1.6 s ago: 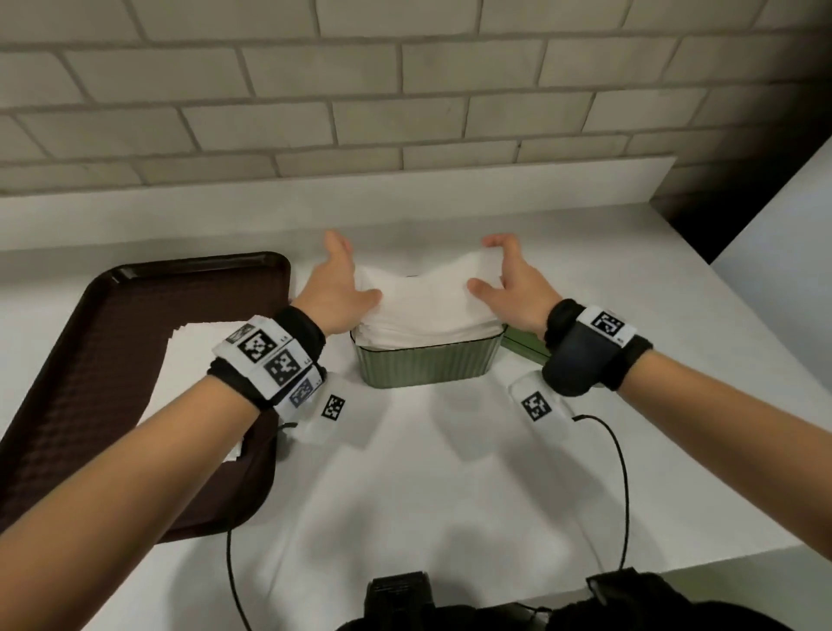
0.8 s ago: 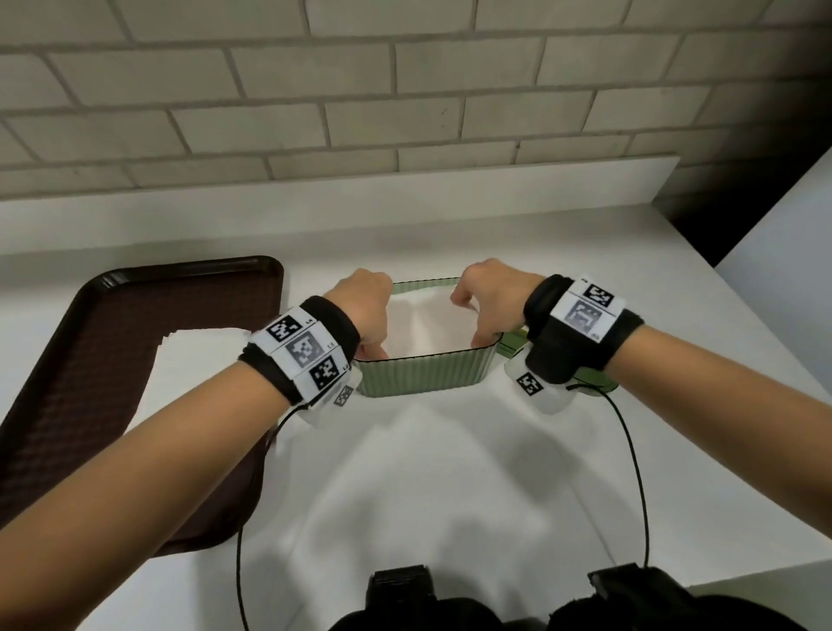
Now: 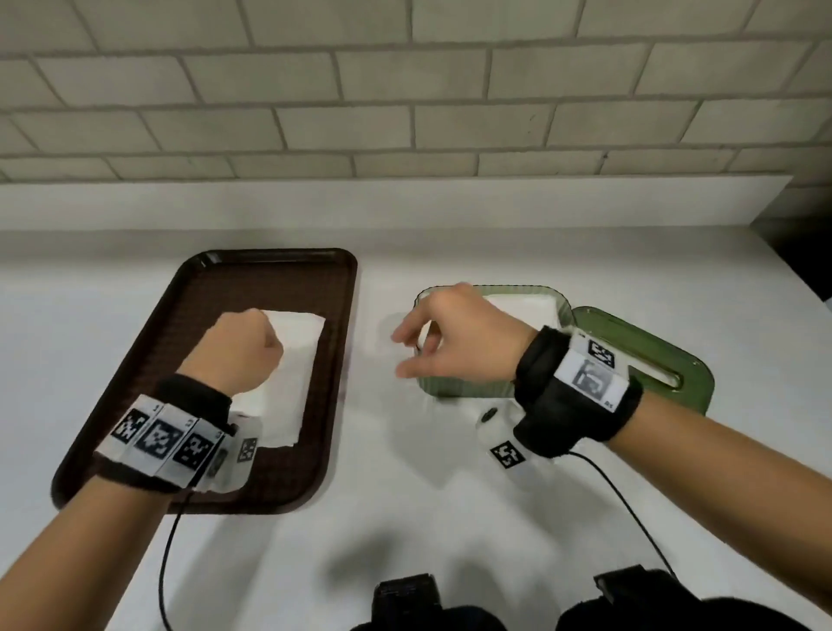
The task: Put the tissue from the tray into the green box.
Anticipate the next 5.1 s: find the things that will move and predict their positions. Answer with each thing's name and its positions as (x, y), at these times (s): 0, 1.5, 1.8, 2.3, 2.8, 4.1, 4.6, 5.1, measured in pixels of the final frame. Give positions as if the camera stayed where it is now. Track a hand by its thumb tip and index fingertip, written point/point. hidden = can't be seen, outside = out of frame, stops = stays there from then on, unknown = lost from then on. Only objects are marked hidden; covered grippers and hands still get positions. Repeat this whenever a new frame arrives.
white tissue stack: (283, 375) (222, 358) (259, 354) (426, 368) (506, 419) (531, 409) (539, 331) (516, 315)
left hand: (279, 336)/(278, 343) (210, 339)/(191, 326) (266, 315)/(288, 307) (362, 342)/(366, 314) (459, 408)/(461, 374) (482, 428)/(517, 367) (450, 333)/(450, 301) (445, 305)/(443, 281)
right hand: (405, 368)/(406, 339) (253, 361)/(268, 311) (281, 349)/(301, 297) (467, 356)/(474, 326) (517, 419)/(507, 369) (540, 432)/(523, 374) (578, 324)/(594, 272) (554, 303)/(554, 294)

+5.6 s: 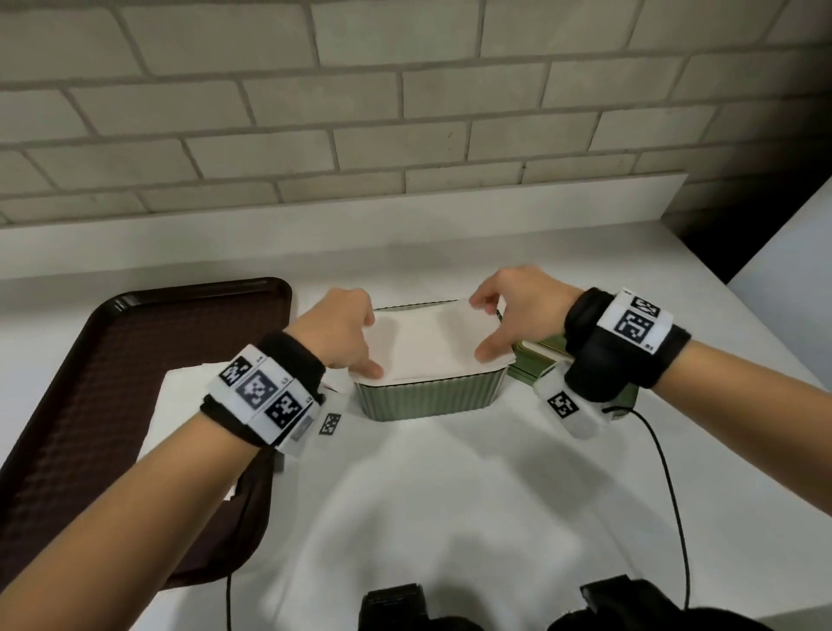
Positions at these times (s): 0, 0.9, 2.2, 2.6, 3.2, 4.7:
left hand: (382, 372)/(367, 321) (397, 379)/(402, 311) (406, 331)/(405, 311) (415, 321)/(411, 289) (426, 365)/(415, 350) (422, 321)/(417, 318)
right hand: (474, 352)/(478, 304) (473, 369)/(456, 316) (462, 323)/(462, 318) (463, 294)/(465, 296) (455, 317)/(455, 284) (478, 330)/(485, 318)

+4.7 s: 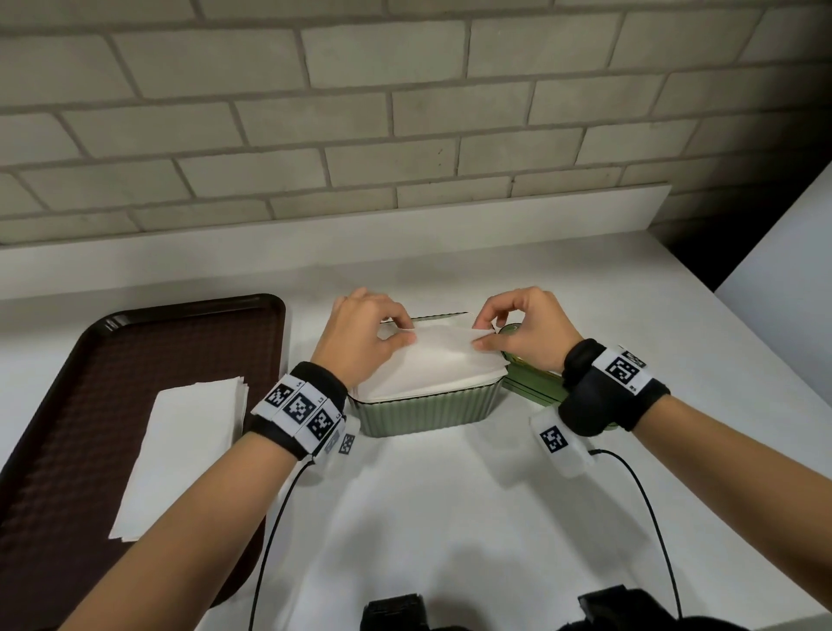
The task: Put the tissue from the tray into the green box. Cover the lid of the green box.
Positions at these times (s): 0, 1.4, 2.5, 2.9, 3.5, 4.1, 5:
white tissue stack: (435, 362) (419, 367) (419, 367) hidden hidden hidden hidden
single white tissue sheet: hidden (406, 328) (415, 270) (422, 353) (428, 353) (425, 353) (421, 350)
green slotted lid: (536, 379) (536, 379) (536, 379) (536, 379) (536, 379) (574, 290) (417, 352)
left hand: (416, 336)/(411, 332) (398, 339)/(379, 302) (373, 311)/(372, 298) (411, 375)/(388, 356) (396, 377)/(389, 319) (379, 348)/(374, 342) (367, 370)/(370, 347)
right hand: (472, 343)/(479, 331) (420, 367)/(423, 319) (468, 277)/(465, 279) (465, 374)/(458, 370) (525, 341)/(531, 312) (564, 339)/(579, 269) (454, 408)/(405, 317)

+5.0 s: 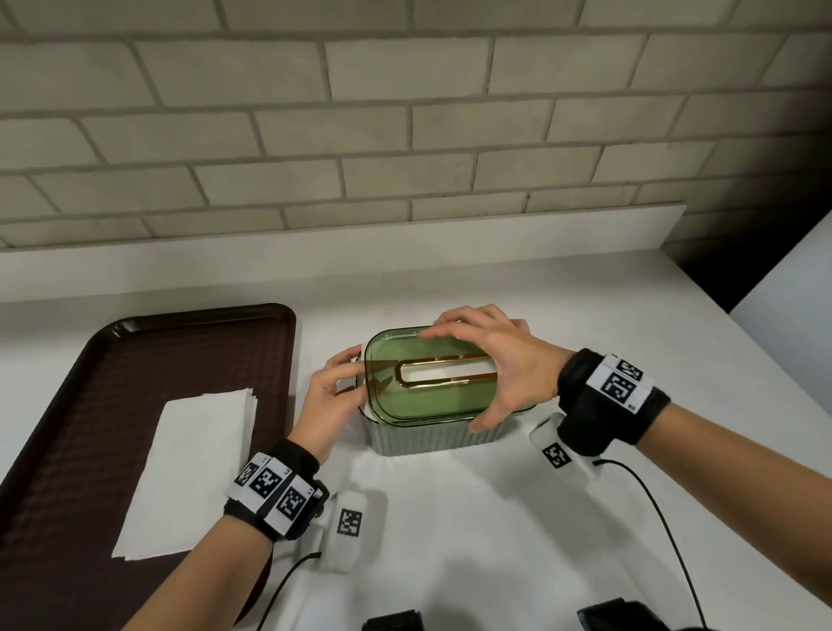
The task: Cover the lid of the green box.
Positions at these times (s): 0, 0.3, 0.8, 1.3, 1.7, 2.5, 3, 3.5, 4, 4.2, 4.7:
single white tissue sheet: (442, 372) (442, 372) (405, 373) (402, 370) (403, 370) (403, 377) (418, 367) (418, 361) (436, 352) (436, 352) (436, 338)
left hand: (380, 386)/(384, 363) (390, 389)/(390, 364) (389, 387)/(393, 358) (387, 388)/(392, 366) (389, 386)/(390, 366) (431, 426)/(397, 329) (406, 369)/(398, 376) (420, 367)/(397, 365) (410, 400)/(388, 351) (406, 403)/(385, 349) (388, 337)/(380, 349)
right hand: (471, 430)/(423, 335) (467, 424)/(415, 339) (419, 372)/(406, 363) (411, 370)/(412, 369) (411, 373)/(402, 366) (416, 369)/(416, 367) (413, 370)/(405, 346) (431, 365)/(443, 357) (479, 386)/(475, 339) (493, 396)/(486, 343) (484, 337)/(496, 346)

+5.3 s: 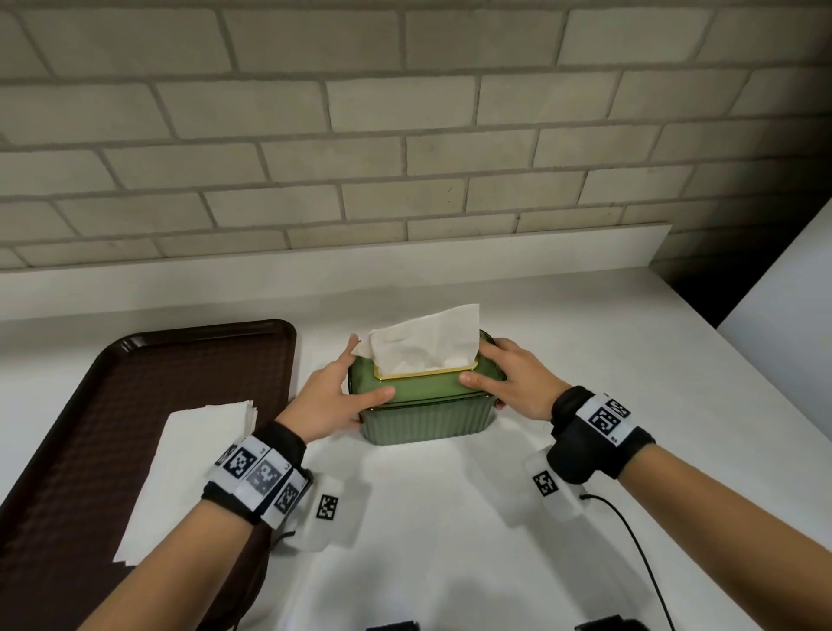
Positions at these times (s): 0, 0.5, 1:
green slotted lid: (426, 376) (409, 329) (411, 329)
green ribbed box: (428, 414) (411, 362) (412, 360)
left hand: (395, 391)/(368, 340) (379, 337)/(373, 323) (380, 336)/(351, 301)
right hand: (462, 376)/(457, 346) (442, 327)/(445, 297) (448, 321)/(455, 288)

